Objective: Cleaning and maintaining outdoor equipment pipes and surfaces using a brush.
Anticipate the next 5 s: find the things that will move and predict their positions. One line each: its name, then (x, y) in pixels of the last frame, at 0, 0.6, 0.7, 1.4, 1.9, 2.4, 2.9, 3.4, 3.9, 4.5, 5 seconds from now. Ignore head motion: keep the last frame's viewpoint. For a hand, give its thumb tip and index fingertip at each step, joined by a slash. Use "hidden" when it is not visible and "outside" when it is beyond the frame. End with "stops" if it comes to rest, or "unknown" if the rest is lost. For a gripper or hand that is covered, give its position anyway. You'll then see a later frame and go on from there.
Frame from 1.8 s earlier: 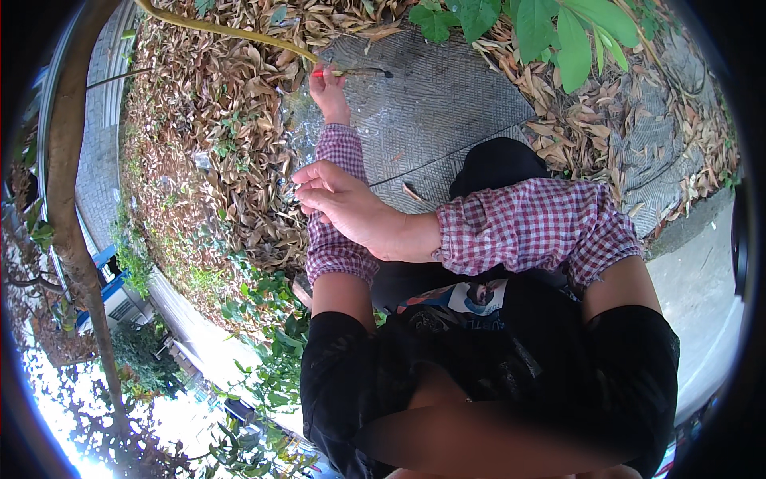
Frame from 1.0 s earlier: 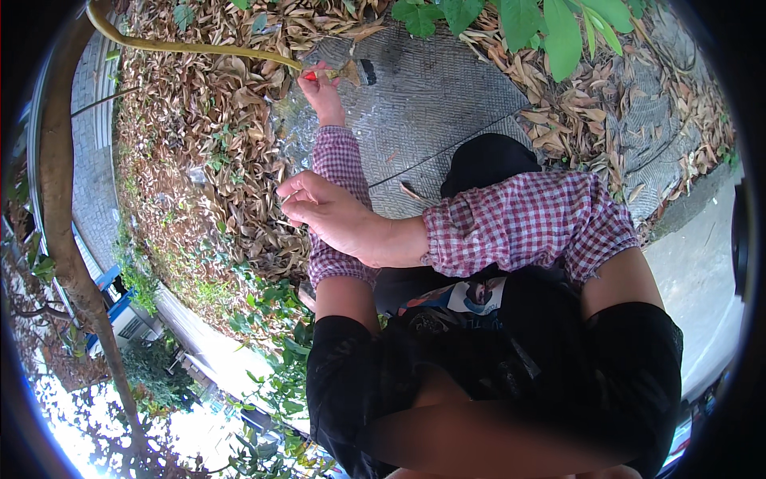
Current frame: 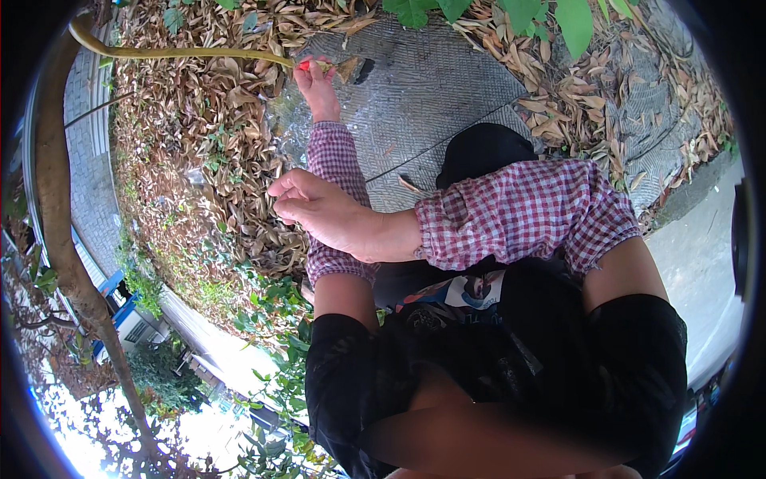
left hand: (311, 61)/(311, 56) (310, 60)/(311, 61) (310, 61)/(311, 61) (305, 62)/(307, 58) (308, 63)/(310, 55) (306, 63)/(307, 55) (313, 68)/(318, 61) (313, 61)/(319, 55) (325, 50)/(322, 45) (315, 62)/(312, 55) (307, 67)/(309, 59)
right hand: (276, 204)/(276, 196) (275, 205)/(275, 198) (274, 206)/(272, 198) (272, 210)/(270, 200) (270, 210)/(269, 201) (268, 202)/(268, 194) (281, 190)/(277, 193) (277, 188)/(274, 190) (283, 190)/(278, 186) (271, 208)/(269, 203) (265, 209)/(263, 204)

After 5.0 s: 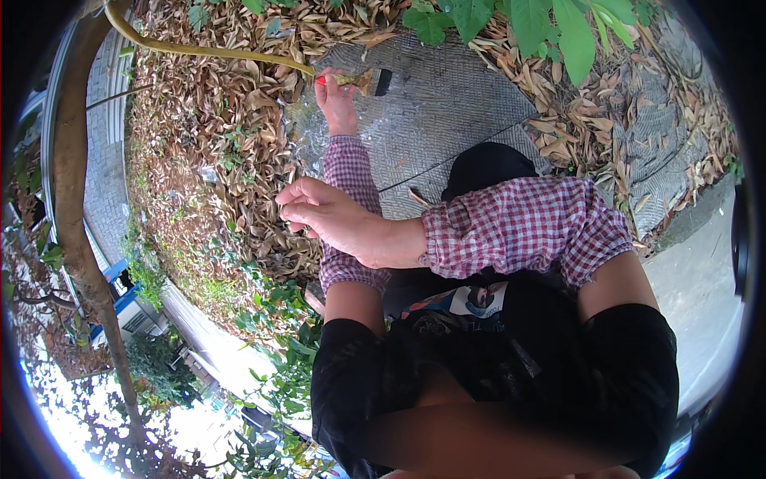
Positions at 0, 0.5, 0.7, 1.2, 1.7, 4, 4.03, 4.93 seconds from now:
left hand: (328, 75)/(330, 68) (324, 75)/(324, 68) (331, 71)/(332, 64) (319, 81)/(320, 75) (316, 84)/(318, 82) (325, 72)/(317, 64) (326, 72)/(317, 64) (334, 81)/(330, 72)

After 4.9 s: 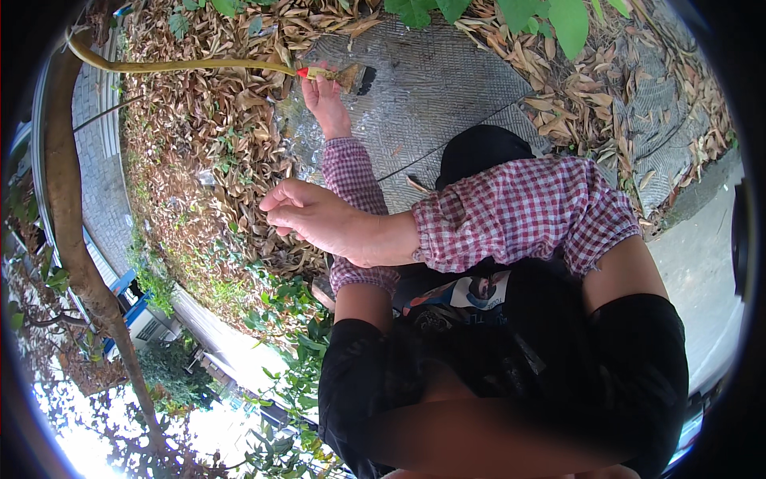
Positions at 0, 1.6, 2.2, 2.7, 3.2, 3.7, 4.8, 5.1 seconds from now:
paintbrush with red-tipped yellow handle: (340, 77) outside hidden hidden hidden hidden hidden hidden

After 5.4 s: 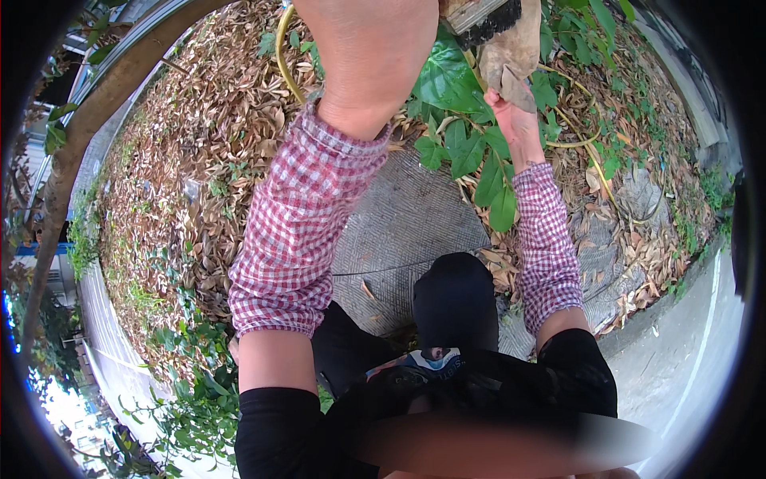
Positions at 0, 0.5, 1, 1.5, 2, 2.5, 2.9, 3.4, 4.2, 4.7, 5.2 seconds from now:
paintbrush with red-tipped yellow handle: (469, 10) (350, 195) (370, 174) (359, 158) (366, 153) (361, 172) (334, 174) (356, 171) stops
left hand: outside (336, 181)/(333, 173) (350, 151)/(354, 152) (358, 149)/(356, 149) (365, 151)/(359, 150) (357, 157)/(353, 154) (338, 165)/(335, 159) (345, 159)/(343, 151) (343, 158)/(346, 150) (343, 156)/(340, 147) (346, 154)/(345, 144)
right hand: (515, 77)/(501, 69) (563, 119)/(533, 102) (316, 237)/(301, 274) (316, 215)/(306, 216) (310, 220)/(304, 215) (373, 149)/(370, 153) (332, 153)/(330, 160) (339, 142)/(330, 158) (343, 142)/(333, 147) (361, 120)/(330, 146) (374, 115)/(340, 138)

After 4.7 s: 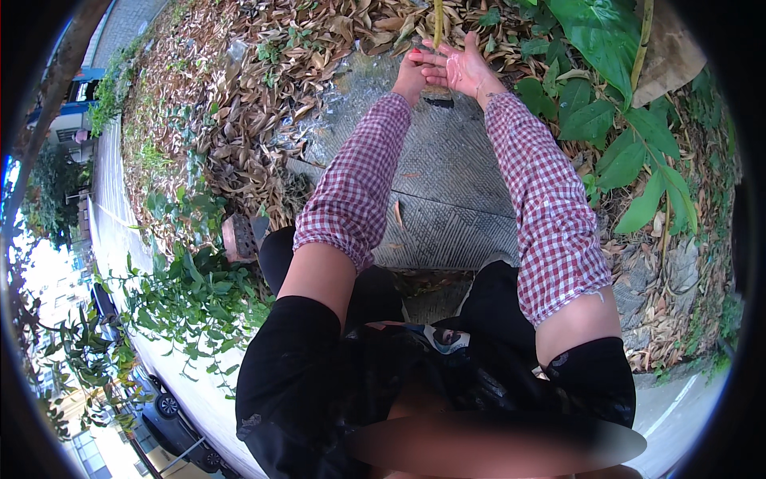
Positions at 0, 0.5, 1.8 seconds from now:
left hand: (430, 60)/(430, 50) (435, 59)/(438, 48) (449, 60)/(449, 56)
right hand: (470, 30)/(422, 42) (486, 32)/(435, 40) (516, 41)/(471, 38)

